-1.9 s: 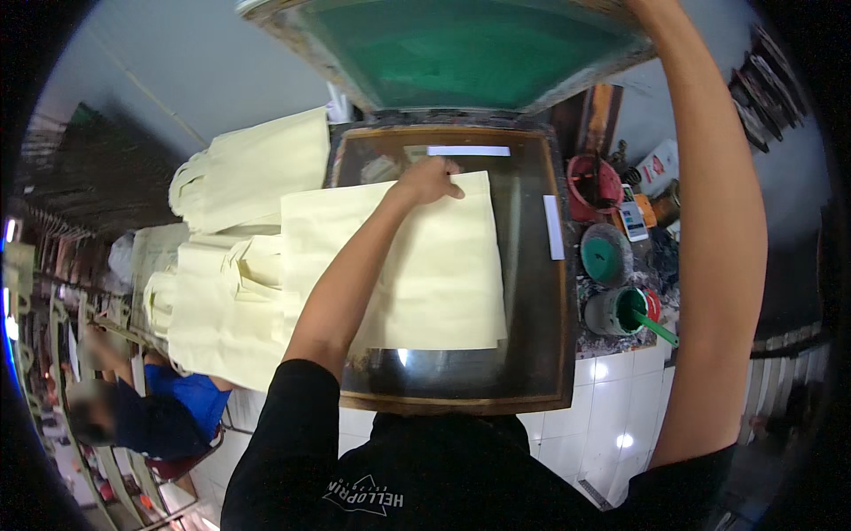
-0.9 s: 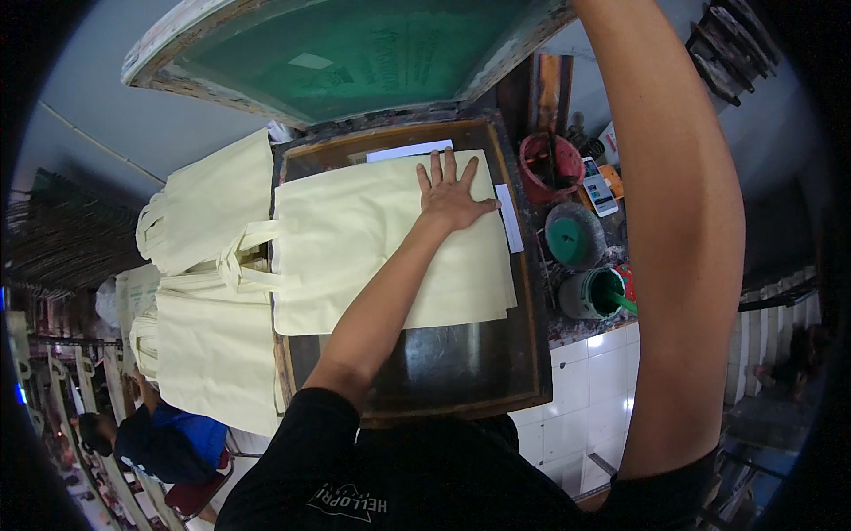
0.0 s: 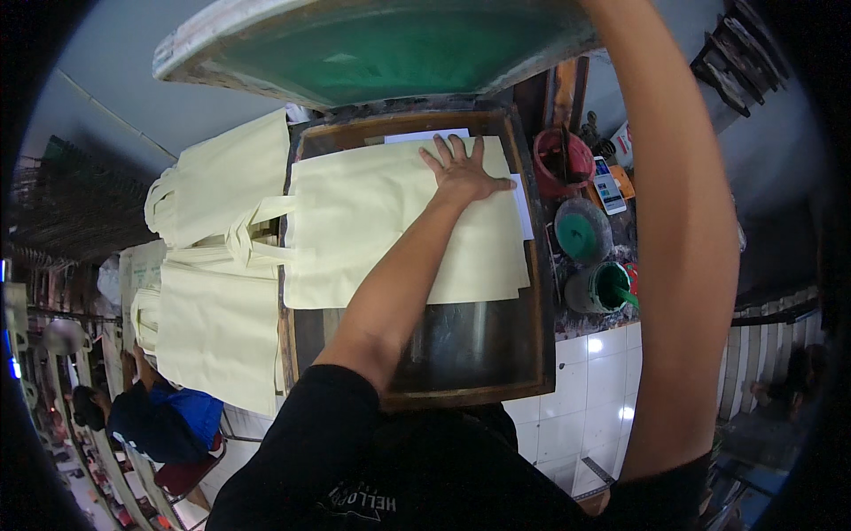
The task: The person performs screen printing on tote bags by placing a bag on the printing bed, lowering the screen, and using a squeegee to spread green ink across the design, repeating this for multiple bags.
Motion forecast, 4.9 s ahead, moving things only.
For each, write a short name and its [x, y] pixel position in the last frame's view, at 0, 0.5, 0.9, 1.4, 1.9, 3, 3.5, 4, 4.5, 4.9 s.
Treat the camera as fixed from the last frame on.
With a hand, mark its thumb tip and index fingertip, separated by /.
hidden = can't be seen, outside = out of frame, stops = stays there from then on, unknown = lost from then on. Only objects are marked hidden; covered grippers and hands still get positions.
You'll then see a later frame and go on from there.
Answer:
screen printing frame with green mesh: [392, 50] [408, 210] [411, 204] [417, 219] [404, 209] [404, 209] [373, 137] [374, 51] [388, 41] [389, 41]
metal squeegee: hidden [414, 273] [408, 303] [401, 134] [385, 129] [416, 303] [359, 78] hidden hidden hidden
cream tote bag: [403, 226] [297, 243] [297, 243] [297, 243] [297, 243] [297, 243] [297, 243] [373, 231] [206, 285] [206, 285]
left hand: [514, 188]/[475, 138] [399, 333]/[411, 342] [410, 337]/[415, 354] [399, 342]/[414, 349] [358, 138]/[348, 120] [374, 344]/[338, 284] [305, 244]/[281, 213] [260, 264]/[246, 253] [400, 212]/[382, 174] [471, 165]/[456, 146]
right hand: outside [434, 281]/[461, 273] [433, 306]/[463, 294] [412, 139]/[432, 124] [400, 144]/[433, 123] [449, 313]/[454, 299] [432, 94]/[472, 80] outside outside outside

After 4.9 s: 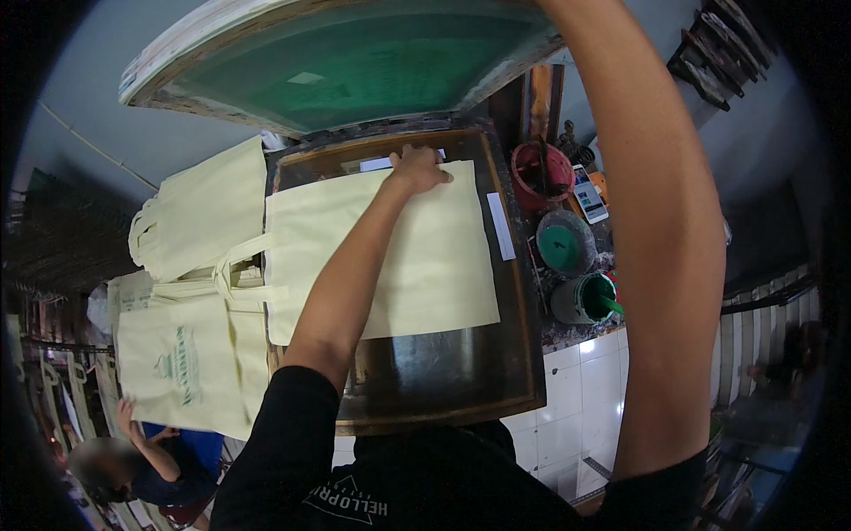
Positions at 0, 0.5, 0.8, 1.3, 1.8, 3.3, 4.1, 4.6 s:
screen printing frame with green mesh: [359, 66] [352, 64] [352, 63] [358, 67] [374, 227] [384, 239] [384, 239] [371, 238]
metal squeegee: hidden hidden hidden hidden [370, 260] [374, 152] [387, 313] [388, 336]
cream tote bag: [380, 255] [388, 253] [388, 255] [388, 252] hidden [257, 269] stops
left hand: [451, 184]/[435, 164] [481, 195]/[460, 155] [489, 212]/[468, 171] [493, 207]/[466, 166] [372, 351]/[387, 342] [352, 244]/[354, 230] [353, 322]/[350, 312] [337, 367]/[254, 325]
right hand: outside outside outside outside [424, 280]/[428, 251] [379, 158]/[410, 141] [413, 315]/[439, 297] [447, 333]/[444, 319]

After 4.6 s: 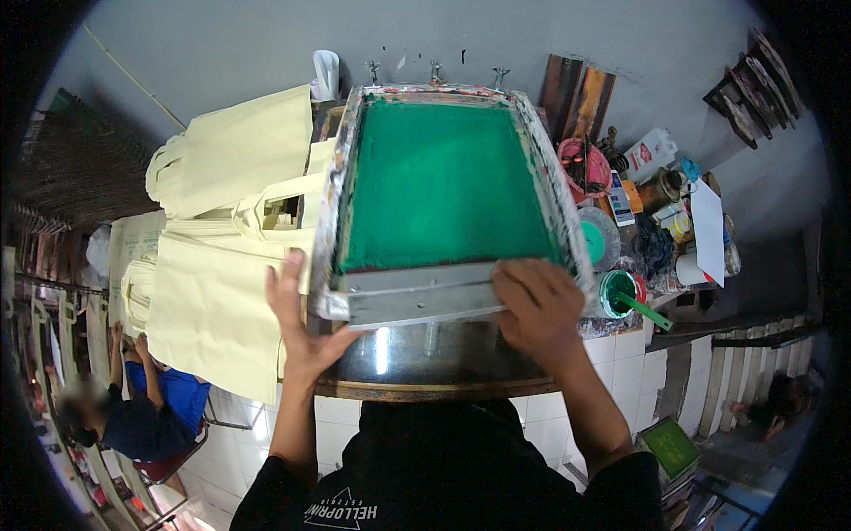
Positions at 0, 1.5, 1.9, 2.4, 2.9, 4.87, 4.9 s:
screen printing frame with green mesh: [445, 186] [463, 26] [465, 27] [461, 55] [442, 199] stops
metal squeegee: [439, 292] hidden hidden outside [442, 257] [427, 227] [427, 237]
cream tote bag: hidden [438, 217] [444, 215] [79, 321] stops
left hand: [369, 322]/[293, 262] [527, 186]/[500, 146] [534, 189]/[503, 147] [533, 162]/[508, 133] [426, 327]/[434, 336] [397, 233]/[389, 225] [398, 244]/[389, 236]
right hand: [498, 297]/[500, 280] outside outside outside [469, 273]/[473, 260] [445, 238]/[477, 225] [445, 247]/[479, 235]

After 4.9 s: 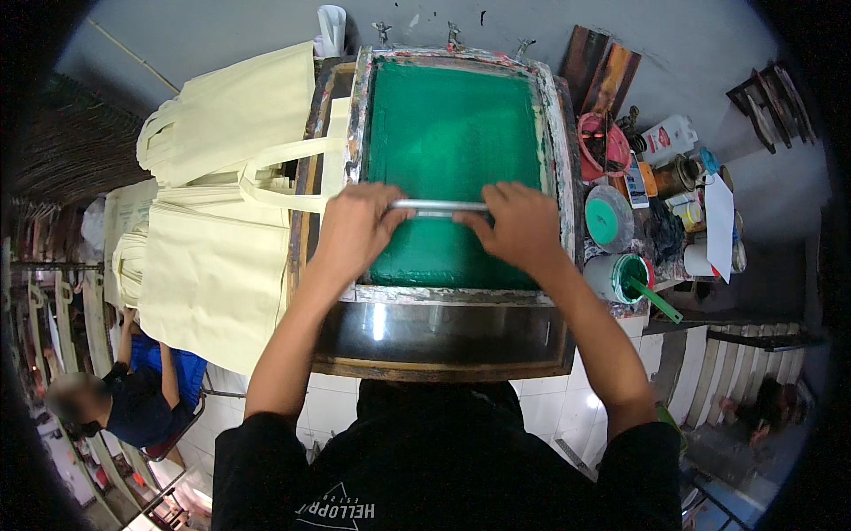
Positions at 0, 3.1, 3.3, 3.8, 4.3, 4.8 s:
screen printing frame with green mesh: [456, 169] outside outside outside stops
cream tote bag: [215, 281] [213, 289] [247, 248] [405, 194] [426, 185] [428, 193]
left hand: [409, 213]/[400, 203] [241, 240]/[239, 228] [277, 188]/[280, 173] [485, 132]/[470, 116] [528, 150]/[519, 112] [538, 157]/[525, 115]

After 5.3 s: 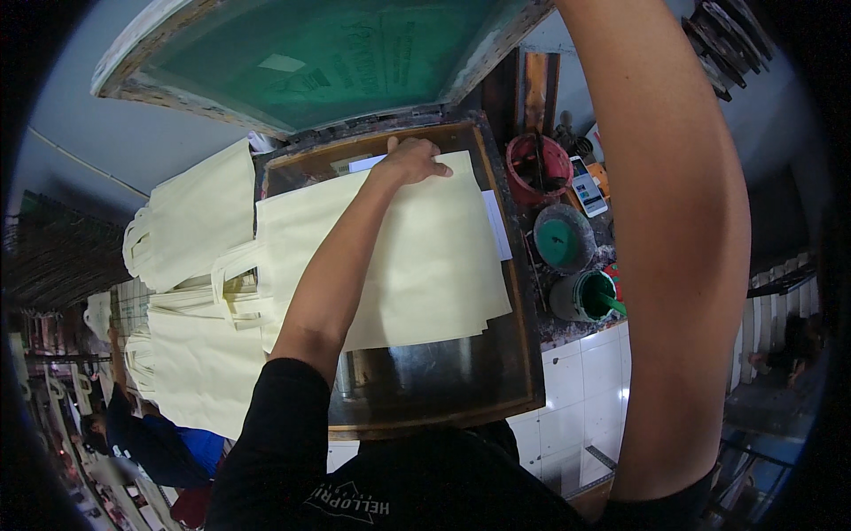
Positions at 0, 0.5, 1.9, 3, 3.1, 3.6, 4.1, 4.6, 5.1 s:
screen printing frame with green mesh: [332, 60] [328, 61] [354, 227] [393, 247] [386, 246] [372, 246] [372, 246] [372, 246] [315, 179]
metal squeegee: hidden hidden [331, 232] [365, 159] [356, 145] [353, 164] [369, 258] [397, 337] [269, 94]
cream tote bag: [382, 255] [379, 259] [270, 280] [270, 280] [270, 280] [270, 280] [270, 280] [270, 280] [362, 272]
left hand: [448, 180]/[434, 161] [482, 216]/[459, 172] [360, 344]/[372, 323] [393, 380]/[403, 376] [388, 385]/[403, 379] [324, 175]/[320, 162] [341, 267]/[335, 257] [354, 374]/[311, 331] [291, 292]/[261, 269]
right hand: outside outside [406, 259]/[404, 221] [385, 159]/[391, 144] [374, 145]/[384, 131] [367, 172]/[399, 151] [387, 265]/[424, 244] [433, 343]/[433, 331] [361, 91]/[392, 75]

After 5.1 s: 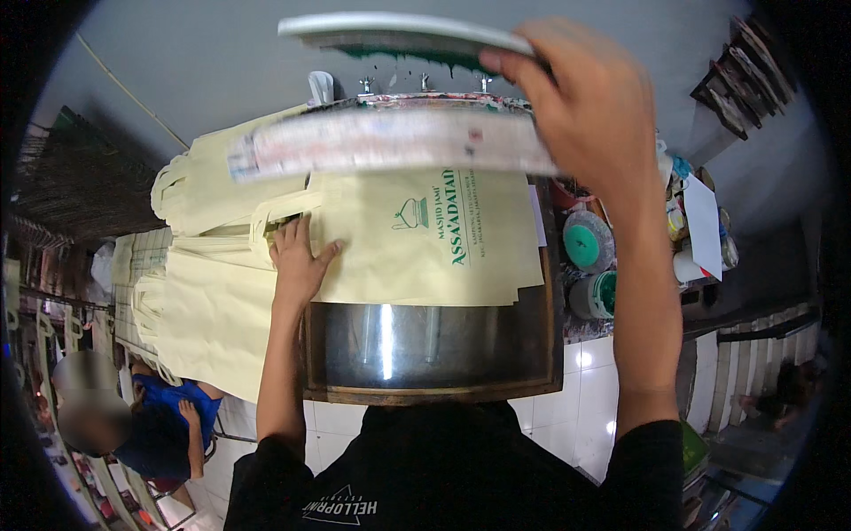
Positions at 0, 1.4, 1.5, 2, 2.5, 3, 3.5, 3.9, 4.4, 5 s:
screen printing frame with green mesh: [406, 133] [423, 46] [427, 46] [421, 47] [424, 51] [403, 119] [435, 216] [436, 210] [434, 217] [434, 217]
metal squeegee: [432, 40] hidden hidden hidden hidden [444, 33] [437, 261] [429, 286] [417, 128] [419, 168]
cream tote bag: [419, 232] [141, 294] [141, 294] hidden hidden hidden hidden hidden hidden hidden
cream tote bag: hidden [406, 235] [409, 236] [415, 237] [417, 234] [321, 234] stops
left hand: [337, 247]/[309, 221] [484, 162]/[466, 160] [489, 163]/[469, 156] [520, 201]/[497, 161] [524, 196]/[493, 158] [480, 193]/[477, 174] [429, 335]/[435, 347] [429, 341]/[434, 350] [416, 347]/[435, 347] [394, 168]/[391, 161]
right hand: [508, 59]/[524, 57] outside outside outside outside [491, 58]/[503, 49] [467, 272]/[479, 267] [453, 284]/[469, 280] [434, 131]/[442, 117] [432, 177]/[463, 165]

